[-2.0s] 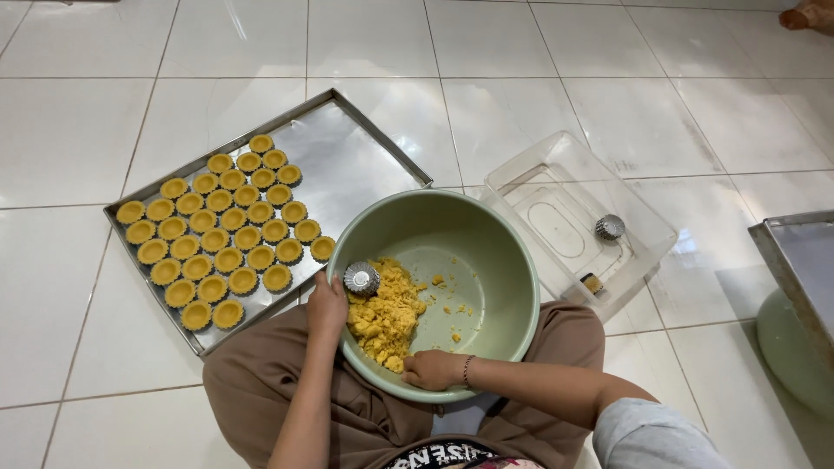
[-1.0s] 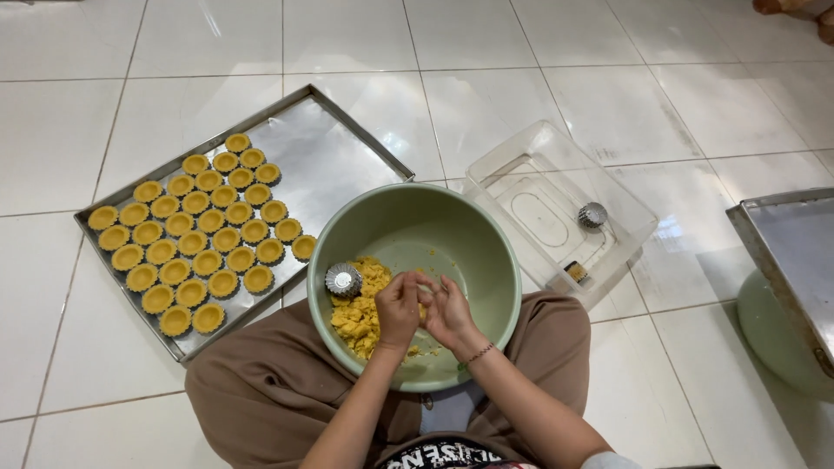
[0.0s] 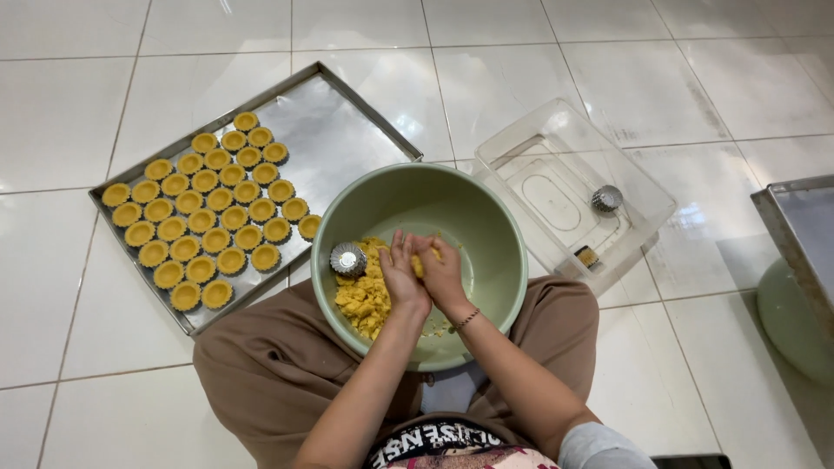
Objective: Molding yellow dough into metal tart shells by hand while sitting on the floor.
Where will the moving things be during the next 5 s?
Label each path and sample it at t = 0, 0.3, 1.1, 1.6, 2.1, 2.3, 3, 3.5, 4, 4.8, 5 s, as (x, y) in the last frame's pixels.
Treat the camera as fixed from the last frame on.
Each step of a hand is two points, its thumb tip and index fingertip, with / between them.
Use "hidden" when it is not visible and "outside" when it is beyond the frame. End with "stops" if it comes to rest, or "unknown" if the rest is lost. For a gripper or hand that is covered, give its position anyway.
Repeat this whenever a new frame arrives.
portion of yellow dough: (424, 263) (414, 254) hidden hidden (438, 257) (410, 264) (414, 263) (417, 262) (410, 281) stops
left hand: (377, 248)/(396, 230) (383, 242)/(410, 237) (389, 241)/(421, 231) (395, 234)/(430, 223) (391, 236)/(415, 212) (385, 232)/(424, 217) (381, 226)/(418, 206) (371, 235)/(426, 223) (365, 219)/(427, 226) (366, 224)/(428, 226) (371, 221)/(432, 220)
right hand: (398, 249)/(399, 247) (390, 248)/(387, 236) (386, 266)/(383, 259) (408, 247)/(418, 266) (415, 238)/(420, 265) (398, 272)/(387, 244) (408, 233)/(403, 246) (419, 218)/(398, 194) (385, 251)/(390, 267) (377, 245)/(389, 270) (380, 241)/(390, 259)

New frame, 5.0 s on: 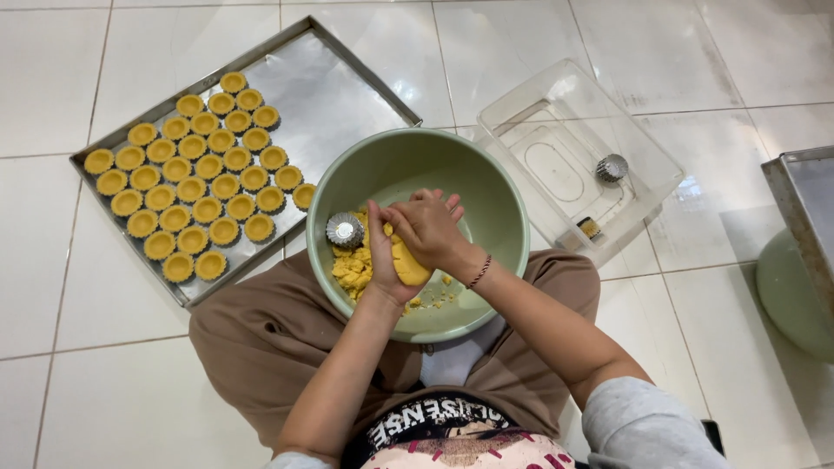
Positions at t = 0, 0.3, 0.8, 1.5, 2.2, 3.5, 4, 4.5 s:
portion of yellow dough: (409, 259) (406, 244) (404, 257) (433, 236) (426, 230) (416, 246) stops
fluted metal tart mold: (344, 229) (344, 229) (344, 229) (355, 233) (385, 224) (414, 250) stops
left hand: (370, 191)/(434, 190) (382, 209)/(404, 186) (375, 195)/(406, 180) (348, 249)/(351, 210) (389, 228)/(389, 209) (413, 259)/(414, 232) (411, 252)/(407, 222) (405, 247)/(415, 233)
right hand: (379, 212)/(389, 231) (405, 206)/(404, 155) (410, 195)/(433, 161) (434, 223)/(426, 224) (432, 226)/(431, 213) (422, 247)/(418, 229) (420, 243)/(412, 227) (415, 247)/(410, 228)

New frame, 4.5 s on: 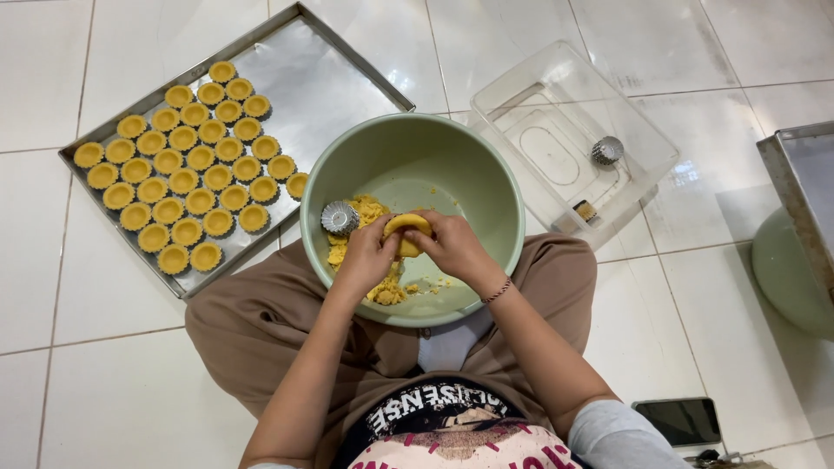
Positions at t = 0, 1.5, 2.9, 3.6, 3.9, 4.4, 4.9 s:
portion of yellow dough: (408, 231) (415, 233) (416, 235) (421, 218) stops
fluted metal tart mold: (407, 233) (415, 235) (416, 236) (421, 220) stops
left hand: (398, 233)/(408, 218) (404, 247)/(408, 210) (410, 233)/(417, 226) (409, 220)/(415, 213) (406, 218)/(416, 206) (415, 217)/(421, 207) (409, 216)/(413, 202)
right hand: (408, 232)/(403, 214) (422, 230)/(411, 216) (422, 236)/(417, 206) (424, 223)/(425, 197) (430, 222)/(423, 210) (428, 212)/(423, 205) (423, 213)/(424, 203)

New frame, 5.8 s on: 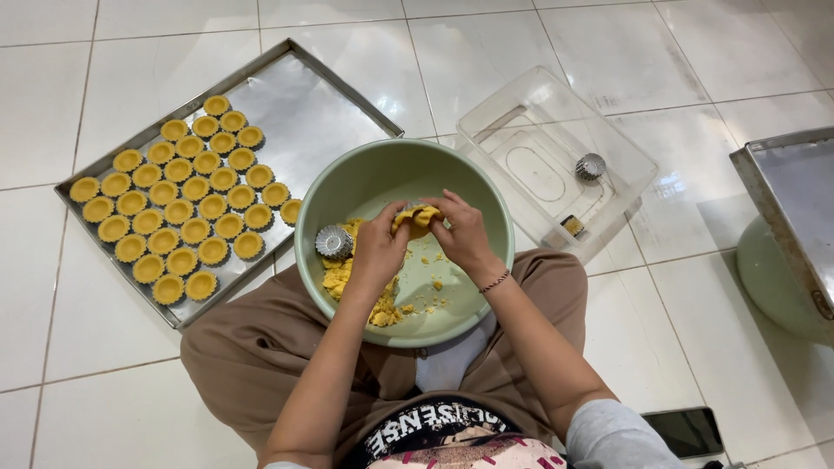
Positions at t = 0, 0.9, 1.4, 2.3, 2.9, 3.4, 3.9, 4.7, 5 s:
portion of yellow dough: (417, 219) (397, 254) (406, 236) (418, 247) (416, 223) (416, 222) (415, 219) (414, 218) (409, 226)
fluted metal tart mold: (416, 214) (394, 254) (402, 235) (412, 245) (414, 217) (415, 219) (415, 221) (414, 220) (409, 227)
left hand: (408, 224)/(413, 206) (386, 250)/(388, 243) (401, 226)/(404, 222) (416, 256)/(412, 238) (409, 233)/(412, 209) (397, 230)/(402, 206) (405, 229)/(411, 211) (405, 226)/(411, 207) (403, 232)/(412, 219)
right hand: (428, 215)/(419, 203) (589, 305)/(670, 322) (432, 232)/(444, 179) (419, 239)/(419, 231) (433, 221)/(424, 205) (421, 221)/(420, 213) (417, 224)/(419, 212) (422, 221)/(423, 212) (414, 224)/(419, 207)

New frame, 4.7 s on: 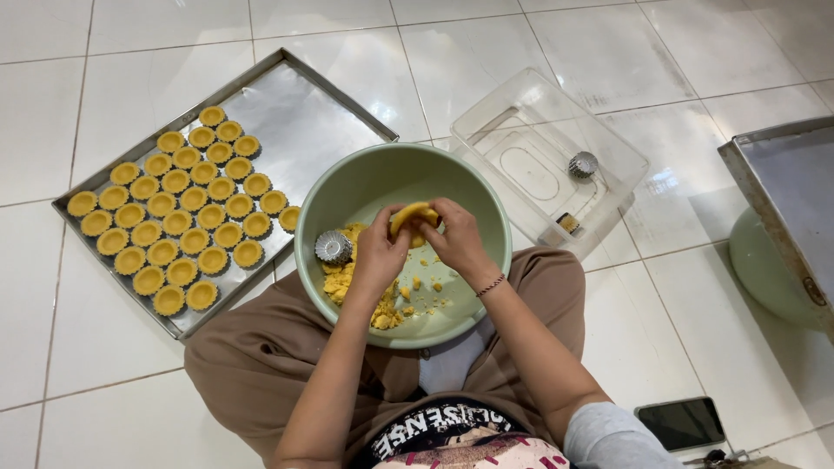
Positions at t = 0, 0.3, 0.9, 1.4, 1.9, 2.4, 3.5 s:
portion of yellow dough: (413, 220) (408, 228) (409, 238) (412, 238) (411, 236) (409, 227) (411, 225)
fluted metal tart mold: (413, 221) (408, 229) (408, 238) (412, 237) (411, 234) (409, 227) (411, 226)
left hand: (405, 228)/(410, 209) (402, 234)/(411, 220) (407, 238)/(410, 226) (407, 236)/(410, 228) (404, 238)/(401, 221) (404, 233)/(407, 219) (400, 232)/(406, 214)
right hand: (420, 223)/(421, 213) (413, 226)/(417, 209) (415, 229)/(413, 222) (419, 238)/(418, 233) (420, 235)/(415, 228) (415, 228)/(417, 221) (408, 230)/(410, 218)

